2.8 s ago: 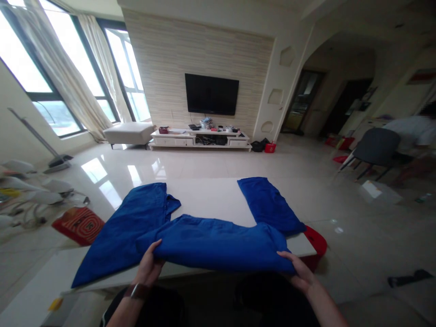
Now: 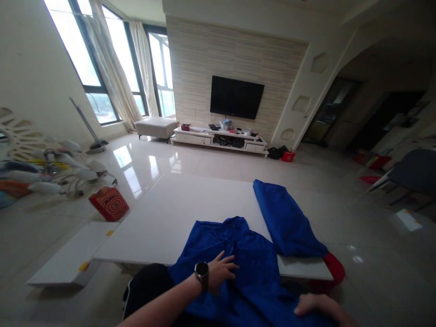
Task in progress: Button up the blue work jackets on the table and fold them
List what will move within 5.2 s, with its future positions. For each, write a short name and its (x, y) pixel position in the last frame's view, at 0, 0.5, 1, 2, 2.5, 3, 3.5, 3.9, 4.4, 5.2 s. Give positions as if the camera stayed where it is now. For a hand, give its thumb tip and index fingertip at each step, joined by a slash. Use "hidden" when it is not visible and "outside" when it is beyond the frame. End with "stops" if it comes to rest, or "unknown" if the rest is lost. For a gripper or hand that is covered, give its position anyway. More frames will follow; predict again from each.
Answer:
blue work jacket with yellow reflective stripes: (235, 272) (229, 201) (224, 138) (210, 221) (210, 215) (213, 209) (215, 211) stops

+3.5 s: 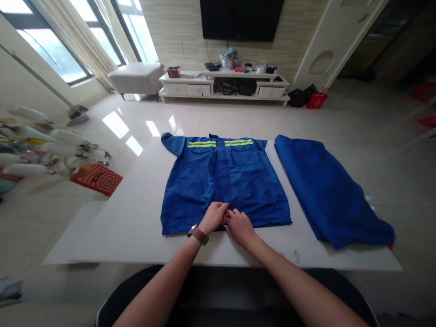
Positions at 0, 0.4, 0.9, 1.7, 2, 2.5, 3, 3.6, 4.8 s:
blue work jacket with yellow reflective stripes: (223, 183) (226, 180) (226, 181) (226, 181) (227, 181) (226, 181) (226, 181) (226, 181) (223, 199)
left hand: (229, 203)/(229, 215) (229, 213)/(233, 222) (226, 206)/(226, 210) (229, 214)/(226, 220) (229, 212)/(225, 220) (232, 210)/(229, 219) (230, 210)/(229, 219) (229, 214)/(228, 223) (209, 229)/(208, 221)
right hand: (226, 225)/(225, 221) (233, 207)/(230, 211) (232, 210)/(231, 212) (230, 212)/(226, 210) (230, 212)/(229, 214) (231, 209)/(228, 212) (232, 209)/(229, 213) (244, 195)/(245, 201) (248, 224)/(245, 221)

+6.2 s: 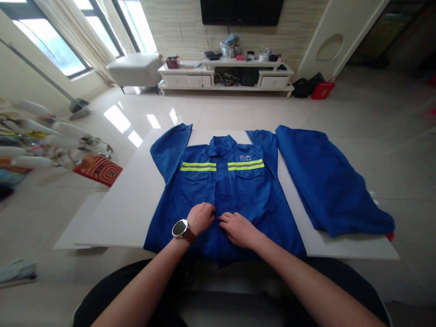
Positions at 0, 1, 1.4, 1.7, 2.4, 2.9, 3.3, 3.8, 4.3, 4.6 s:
blue work jacket with yellow reflective stripes: (223, 198) (222, 197) (222, 201) (222, 205) (216, 211) stops
left hand: (212, 214)/(214, 216) (219, 214)/(224, 201) (218, 211)/(219, 210) (216, 209)/(217, 202) (207, 193)/(207, 187) (212, 189)/(209, 192) stops
right hand: (227, 230)/(221, 228) (227, 215)/(220, 207) (227, 215)/(222, 205) (229, 213)/(226, 200) (227, 219)/(225, 217) stops

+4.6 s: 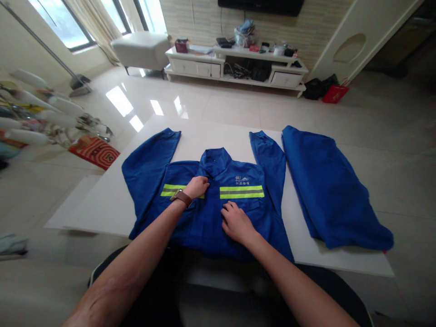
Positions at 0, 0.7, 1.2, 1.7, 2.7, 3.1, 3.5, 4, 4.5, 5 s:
left hand: (208, 184)/(207, 189) (208, 184)/(206, 190) (208, 184)/(205, 189) (208, 184)/(204, 188) (210, 182)/(207, 188) (212, 191)/(213, 184) (211, 192)/(213, 186) (212, 193)/(212, 187) (212, 193)/(212, 187) (201, 184)/(204, 183)
right hand: (224, 220)/(221, 216) (224, 220)/(221, 216) (224, 219)/(221, 216) (224, 220)/(221, 216) (226, 218)/(222, 212) (225, 214)/(219, 203) (224, 209)/(219, 201) (224, 207)/(220, 195) stops

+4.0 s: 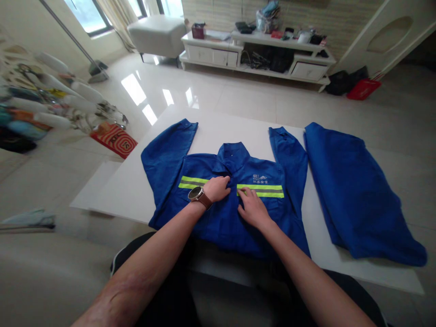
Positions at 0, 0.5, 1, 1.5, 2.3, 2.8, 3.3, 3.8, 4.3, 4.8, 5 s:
left hand: (229, 189)/(230, 183) (229, 189)/(229, 183) (220, 178)/(221, 178) (219, 199)/(222, 191) (227, 202)/(227, 189) stops

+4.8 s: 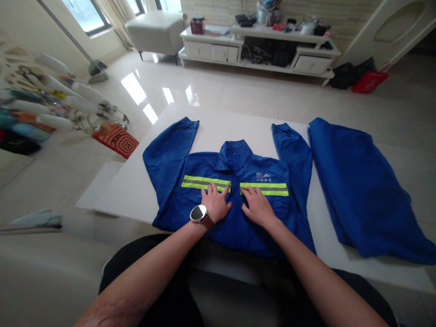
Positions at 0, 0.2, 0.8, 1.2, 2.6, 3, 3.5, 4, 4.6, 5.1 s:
left hand: (231, 202)/(227, 185) (231, 203)/(228, 187) (232, 202)/(228, 189) (230, 201)/(228, 189) (230, 200)/(230, 188) (229, 199)/(230, 190) stops

